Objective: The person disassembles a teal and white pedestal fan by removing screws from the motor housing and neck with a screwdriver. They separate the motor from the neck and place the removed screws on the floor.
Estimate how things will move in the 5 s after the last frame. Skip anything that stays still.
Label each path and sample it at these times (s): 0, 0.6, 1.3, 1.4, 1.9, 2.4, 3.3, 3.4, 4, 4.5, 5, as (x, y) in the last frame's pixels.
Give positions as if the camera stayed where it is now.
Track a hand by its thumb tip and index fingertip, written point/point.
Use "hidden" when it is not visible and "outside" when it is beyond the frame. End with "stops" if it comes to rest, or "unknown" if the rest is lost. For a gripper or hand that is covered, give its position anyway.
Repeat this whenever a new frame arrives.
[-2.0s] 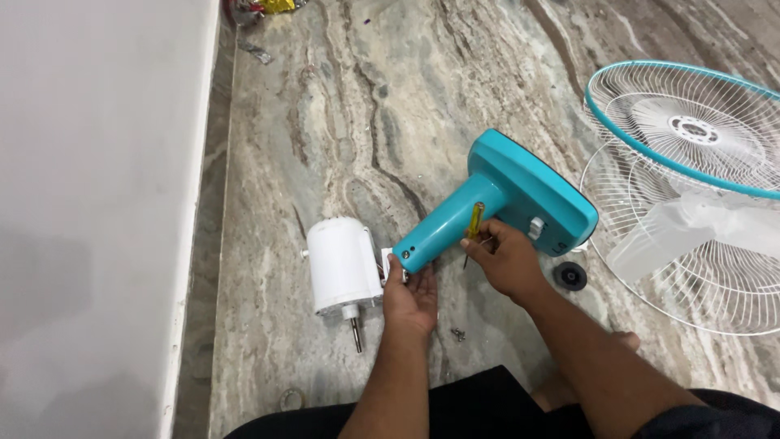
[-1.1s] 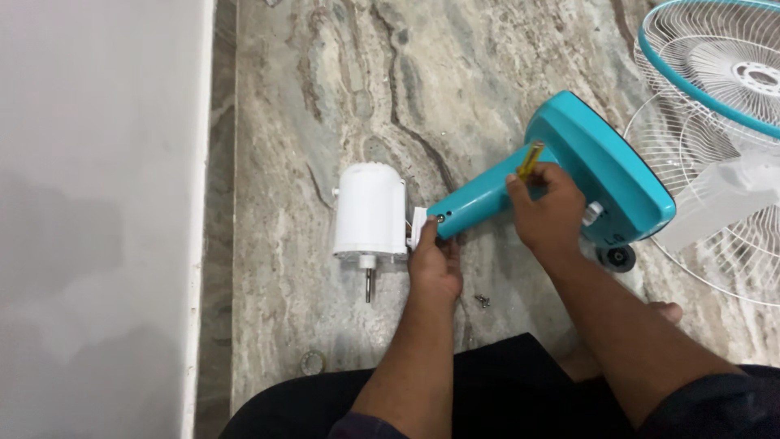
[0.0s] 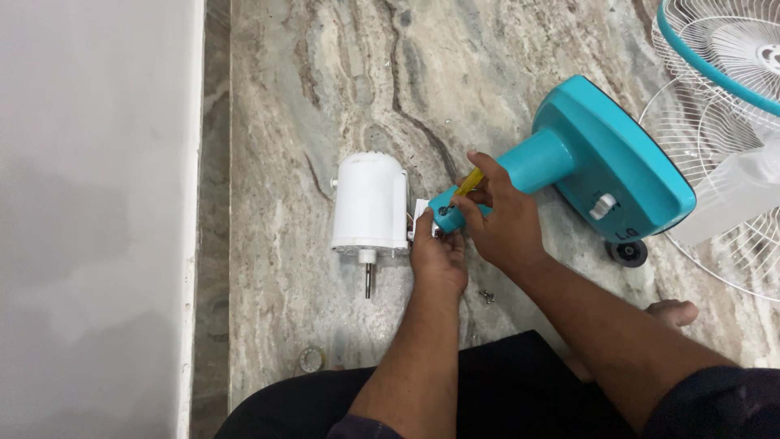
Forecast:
right hand: (457, 200)/(475, 155) (455, 200)/(470, 155) (457, 193)/(455, 163) (452, 197)/(455, 169) (458, 187)/(462, 167) (462, 185)/(457, 162) (457, 189)/(460, 168) (463, 184)/(463, 161) (463, 184)/(462, 158) (461, 186)/(455, 159) (459, 187)/(455, 163)

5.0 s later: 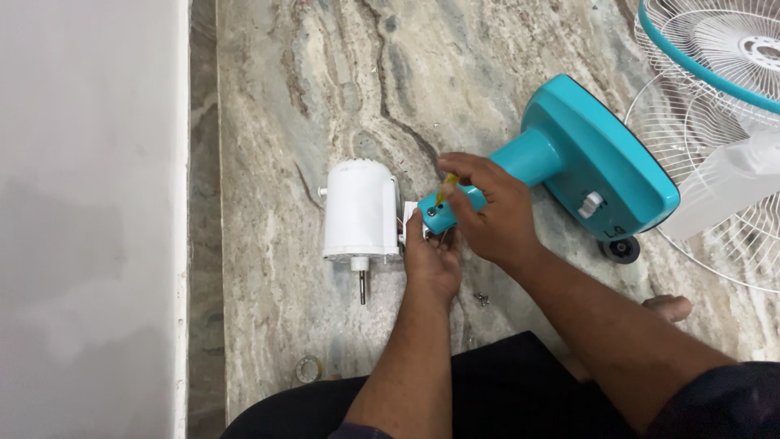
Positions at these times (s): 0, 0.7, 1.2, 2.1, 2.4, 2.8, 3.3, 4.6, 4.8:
yellow-handled screwdriver: (445, 188) (446, 185) (448, 187) (458, 188) (462, 181) (444, 195) (437, 199) (448, 196) (440, 202)
right hand: (450, 190)/(444, 166) (447, 189)/(448, 166) (446, 195)/(444, 166) (458, 191)/(458, 165) (461, 187)/(467, 160) (441, 199)/(435, 176) (436, 204)/(427, 177) (451, 199)/(445, 174) (446, 204)/(441, 185)

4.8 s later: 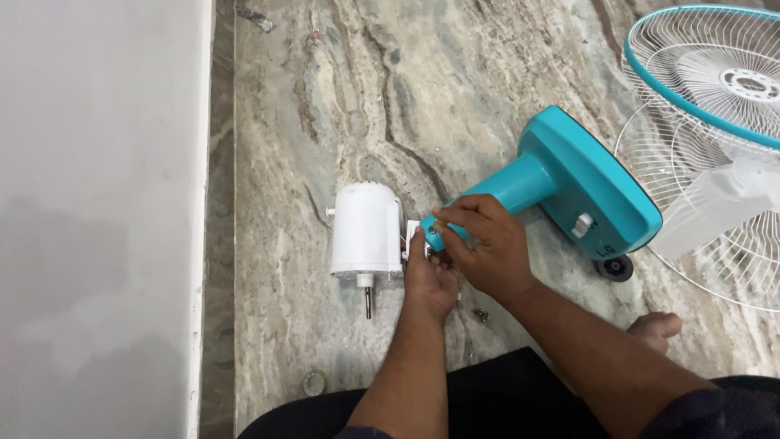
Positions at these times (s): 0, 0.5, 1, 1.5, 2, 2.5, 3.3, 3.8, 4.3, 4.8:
yellow-handled screwdriver: (439, 226) (431, 247) (439, 232) (443, 220) (440, 219) (443, 210) (440, 219) stops
left hand: (418, 230)/(438, 227) (416, 230)/(442, 225) (414, 229)/(442, 232) (415, 228)/(441, 227) (416, 231)/(442, 227) (408, 224)/(436, 221) (410, 227)/(433, 221) (407, 231)/(428, 228) (408, 231)/(425, 227) (408, 232)/(423, 231)
right hand: (445, 228)/(440, 211) (432, 243)/(430, 229) (439, 233)/(435, 219) (443, 222)/(441, 206) (447, 224)/(442, 205) (450, 218)/(453, 196) (444, 223)/(441, 205) (449, 220)/(438, 200) (436, 225)/(436, 206) (442, 226)/(434, 212)

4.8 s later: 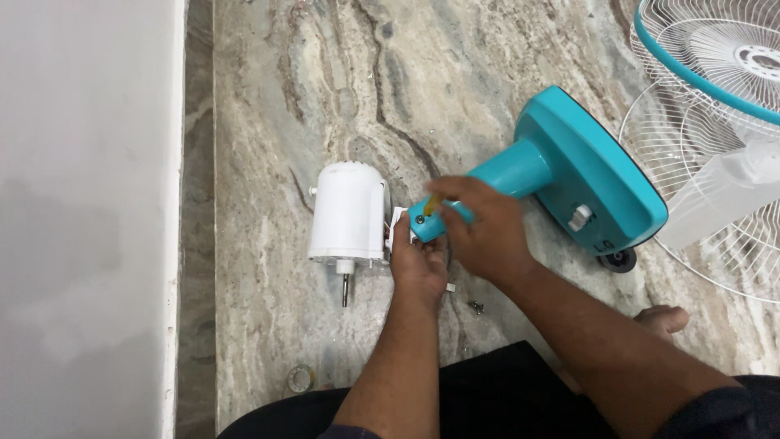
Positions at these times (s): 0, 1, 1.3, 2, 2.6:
right hand: (436, 211)/(427, 195) (423, 220)/(424, 200) (432, 216)/(429, 199) (448, 197)/(441, 172) (439, 202)/(438, 183)

